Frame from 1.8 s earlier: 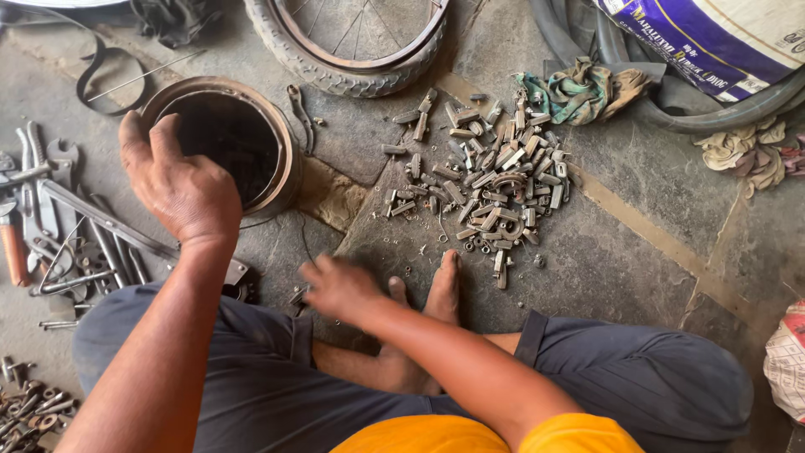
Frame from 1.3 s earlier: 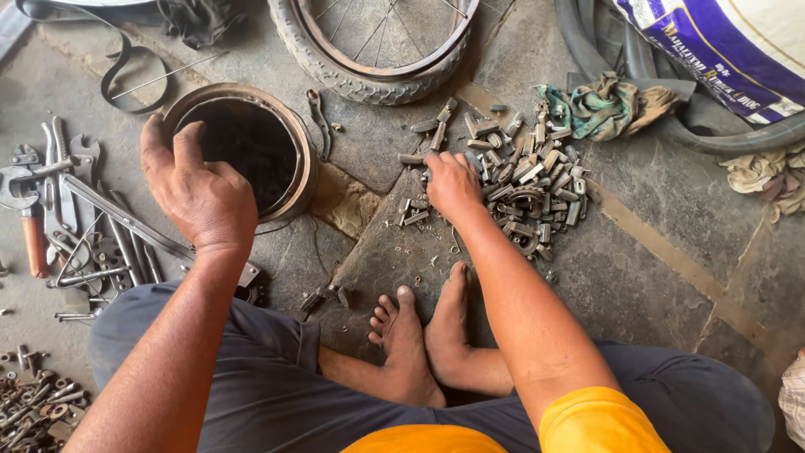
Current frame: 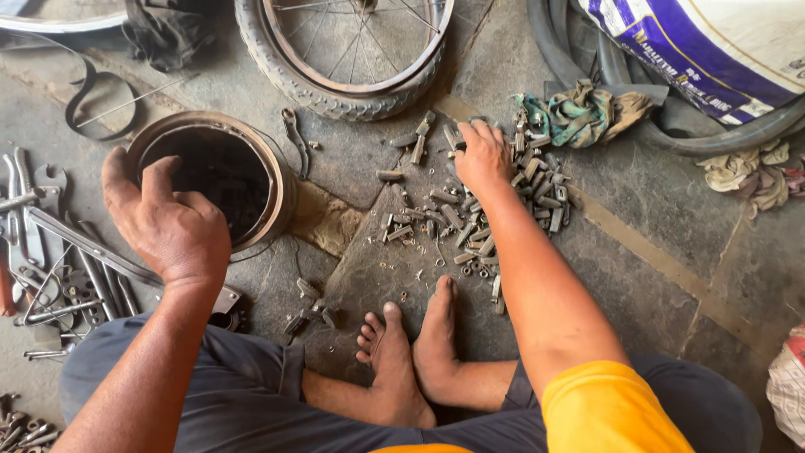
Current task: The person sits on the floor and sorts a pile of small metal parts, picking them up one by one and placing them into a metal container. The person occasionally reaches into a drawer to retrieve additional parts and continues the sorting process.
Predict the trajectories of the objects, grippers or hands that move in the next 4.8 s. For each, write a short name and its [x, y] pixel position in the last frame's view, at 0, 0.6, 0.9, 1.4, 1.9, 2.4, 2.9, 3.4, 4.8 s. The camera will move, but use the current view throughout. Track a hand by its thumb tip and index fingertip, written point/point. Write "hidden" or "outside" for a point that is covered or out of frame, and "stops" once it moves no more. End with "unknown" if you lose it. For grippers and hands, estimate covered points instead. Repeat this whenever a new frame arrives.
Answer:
small brake block: [453, 137] [461, 129] [445, 124] [410, 130] hidden hidden hidden hidden hidden
left hand: [180, 201]/[179, 171] [186, 207]/[189, 177] [190, 206]/[193, 180] [175, 207]/[154, 161] [166, 207]/[139, 157] [169, 211]/[150, 163] [168, 217]/[162, 176] [175, 212]/[173, 182] [173, 221]/[176, 197]
right hand: [459, 154]/[461, 128] [463, 138]/[472, 128] [455, 133]/[450, 118] [407, 136]/[409, 124] [236, 192]/[225, 177] [435, 192]/[451, 157] [488, 166]/[504, 138] [441, 222]/[452, 195] [456, 222]/[458, 214]

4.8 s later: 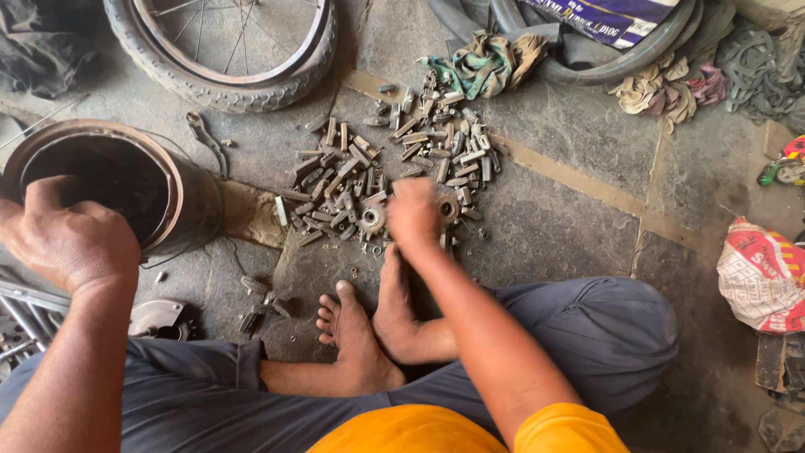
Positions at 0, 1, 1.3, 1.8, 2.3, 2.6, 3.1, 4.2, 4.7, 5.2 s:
rusty round metal can: [111, 189] [112, 183] [100, 188] [110, 181] [103, 180] [106, 181] [106, 179] [100, 182] [83, 179] [107, 178]
shiny freewheel sprocket: [447, 208] [418, 188] [393, 190] [188, 188] hidden hidden hidden hidden hidden hidden
dark freewheel sprocket: [372, 219] [372, 219] [372, 219] hidden hidden hidden [380, 205] [156, 162] hidden hidden
left hand: [80, 229]/[80, 204] [81, 206]/[88, 188] [69, 208]/[68, 184] [45, 170]/outside [53, 178]/[47, 159] [66, 181]/[64, 165] [70, 178]/[72, 167] [67, 190]/[37, 156] [36, 202]/[14, 162] [63, 212]/[49, 174]
right hand: [395, 205]/[397, 196] [446, 183]/[426, 185] [419, 189]/[395, 182] [240, 178]/[208, 170] [308, 205]/[307, 192] [371, 244]/[375, 218] [394, 194]/[379, 198] [156, 150]/[137, 160] [253, 211]/[244, 201] [440, 230]/[456, 215]

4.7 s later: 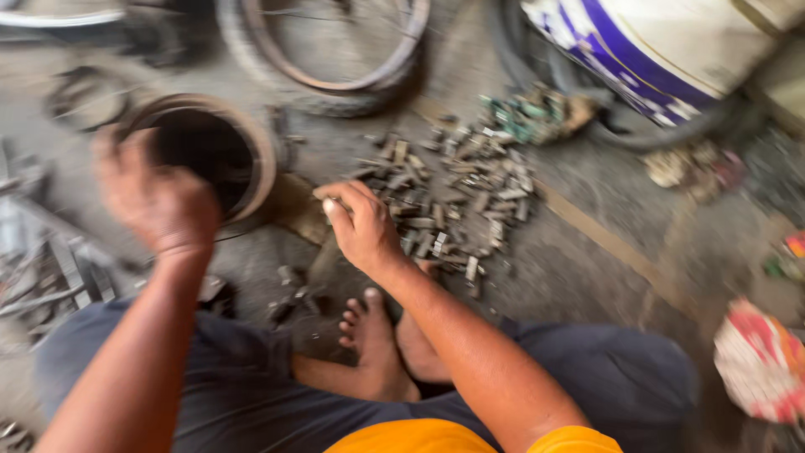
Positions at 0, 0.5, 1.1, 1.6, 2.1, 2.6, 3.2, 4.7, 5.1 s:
rusty round metal can: [199, 161] [209, 163] [208, 166] [214, 170] [217, 161] [220, 160] [219, 156] [206, 171] [201, 167]
handful of brake blocks: hidden hidden hidden [459, 232] [466, 231] [453, 241] [470, 210] [286, 173] hidden
left hand: [159, 176]/[151, 139] [170, 188]/[166, 153] [180, 193]/[178, 170] [190, 189]/[194, 177] [193, 180]/[197, 167] [197, 175]/[202, 164] [201, 170]/[201, 157] [169, 173]/[149, 131] [166, 173]/[143, 128]
right hand: [336, 207]/[329, 197] [479, 248]/[496, 236] [470, 244]/[469, 225] [459, 244]/[462, 227] [469, 238]/[469, 214] [441, 242]/[453, 241] [461, 218]/[472, 211] [290, 186]/[292, 164] [291, 165]/[289, 134]

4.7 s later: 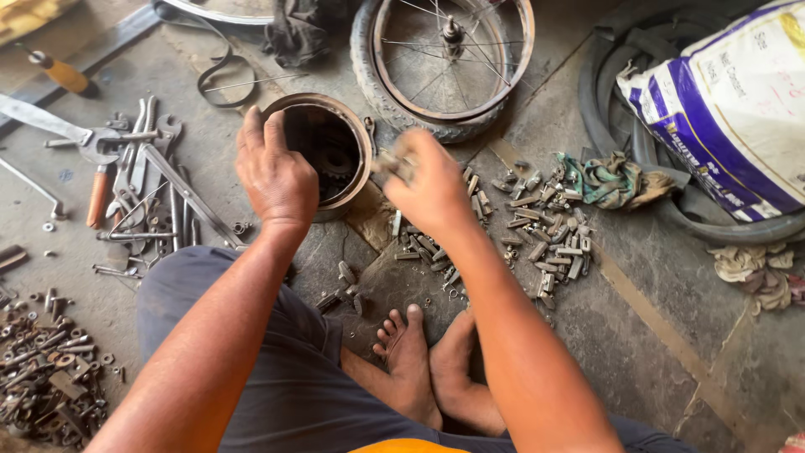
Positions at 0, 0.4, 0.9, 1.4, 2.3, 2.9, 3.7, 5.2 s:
rusty round metal can: [314, 154] [313, 149] [313, 147] [313, 141] stops
handful of brake blocks: hidden hidden hidden hidden [465, 224] [437, 187] hidden hidden
left hand: [283, 150]/[277, 110] [282, 150]/[275, 106] [289, 147]/[284, 110] [293, 146]/[294, 117] [292, 147]/[294, 127] [292, 147]/[293, 125] [287, 140]/[286, 104] [282, 142]/[271, 96]
right hand: [394, 177]/[400, 157] [391, 160]/[395, 132] [466, 262]/[474, 236] [479, 242]/[488, 227] [456, 227]/[461, 210] [454, 173]/[436, 156] [481, 187]/[491, 179] [383, 127]/[384, 111]

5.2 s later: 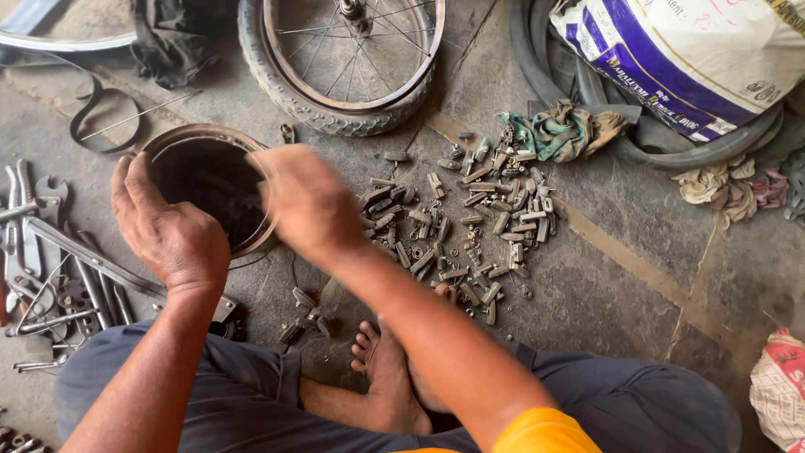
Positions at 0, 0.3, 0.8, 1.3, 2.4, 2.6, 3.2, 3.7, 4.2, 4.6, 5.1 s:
small silver brake block: hidden [477, 154] [457, 164] [379, 171] hidden hidden hidden hidden hidden hidden hidden
bunch of small metal parts: hidden hidden hidden hidden hidden hidden hidden hidden [539, 203] [573, 206] [448, 160]
left hand: [172, 206]/[143, 159] [176, 210]/[157, 166] [181, 215]/[176, 179] [180, 213]/[168, 175] [178, 214]/[172, 181] [181, 213]/[177, 183] [176, 216]/[168, 183] [169, 232]/[157, 186] [173, 234]/[167, 195] [172, 237]/[173, 207] [175, 232]/[170, 195]
right hand: [279, 173]/[272, 157] [463, 167]/[476, 141] [461, 189]/[462, 163] [374, 176]/[376, 164] [447, 246]/[440, 239] [436, 225]/[441, 207] [383, 212]/[380, 195] [377, 206]/[374, 186] [531, 211]/[548, 189] [569, 199]/[579, 197] [446, 176]/[445, 152]

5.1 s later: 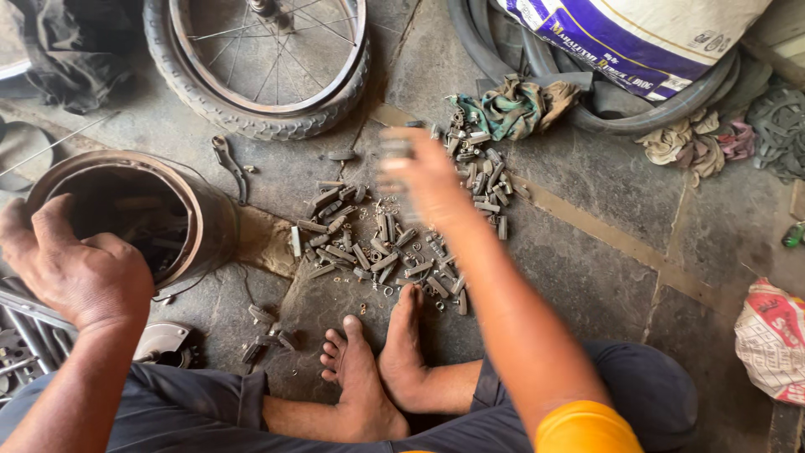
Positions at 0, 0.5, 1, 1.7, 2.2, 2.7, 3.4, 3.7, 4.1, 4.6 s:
rusty round metal can: [130, 221] [118, 201] [132, 219] [136, 211] [134, 208] [131, 206] [118, 176] [111, 199] [127, 197] [127, 200]
curved metal brake arm: hidden hidden hidden [426, 168] [437, 171] [451, 176] [110, 194] hidden hidden hidden
left hand: [86, 254]/[72, 215] [70, 242]/[33, 194] [91, 247]/[63, 193] [100, 246]/[100, 215] [103, 236]/[106, 216] [108, 225]/[101, 197] [80, 204]/[29, 156] [69, 223]/[42, 176] [95, 225]/[97, 204] [92, 235]/[96, 215]
right hand: [393, 171]/[393, 145] [101, 232]/[86, 196] [448, 136]/[463, 108] [409, 242]/[418, 210] [439, 181]/[426, 162] [459, 195]/[470, 176] [144, 218]/[154, 191] [158, 233]/[155, 200] [405, 200]/[404, 190] [424, 177]/[424, 171]

